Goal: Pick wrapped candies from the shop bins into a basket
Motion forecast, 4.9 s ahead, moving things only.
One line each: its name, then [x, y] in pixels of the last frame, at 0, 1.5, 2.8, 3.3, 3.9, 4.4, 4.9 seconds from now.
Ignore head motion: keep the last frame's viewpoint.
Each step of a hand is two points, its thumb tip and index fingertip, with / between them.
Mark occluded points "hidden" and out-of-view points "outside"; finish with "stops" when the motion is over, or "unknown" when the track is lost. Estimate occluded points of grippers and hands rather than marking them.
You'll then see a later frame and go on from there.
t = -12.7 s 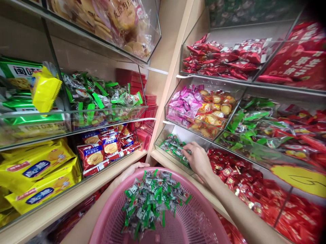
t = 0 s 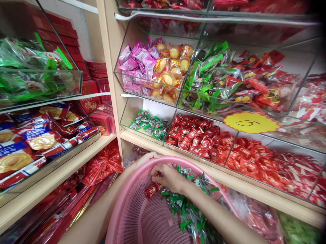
pink plastic basket: [172, 211] [176, 212] hidden hidden [174, 196] [173, 192] [168, 208]
red wrapped candy: hidden hidden hidden hidden hidden [186, 127] [160, 173]
right hand: [155, 179]/[152, 178] [152, 197]/[149, 187] [196, 135]/[185, 129] [197, 132]/[193, 131] [186, 142]/[183, 143] [184, 131]/[185, 129] [162, 175]/[158, 171]

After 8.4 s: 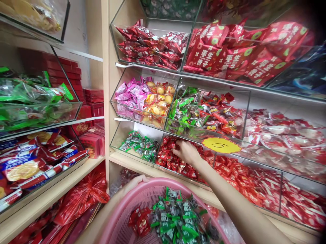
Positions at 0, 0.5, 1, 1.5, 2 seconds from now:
pink plastic basket: hidden [161, 218] [161, 220] [163, 225] [161, 241]
red wrapped candy: hidden hidden hidden [168, 148] [154, 191]
right hand: [173, 150]/[177, 149] [160, 151]/[166, 149] unknown

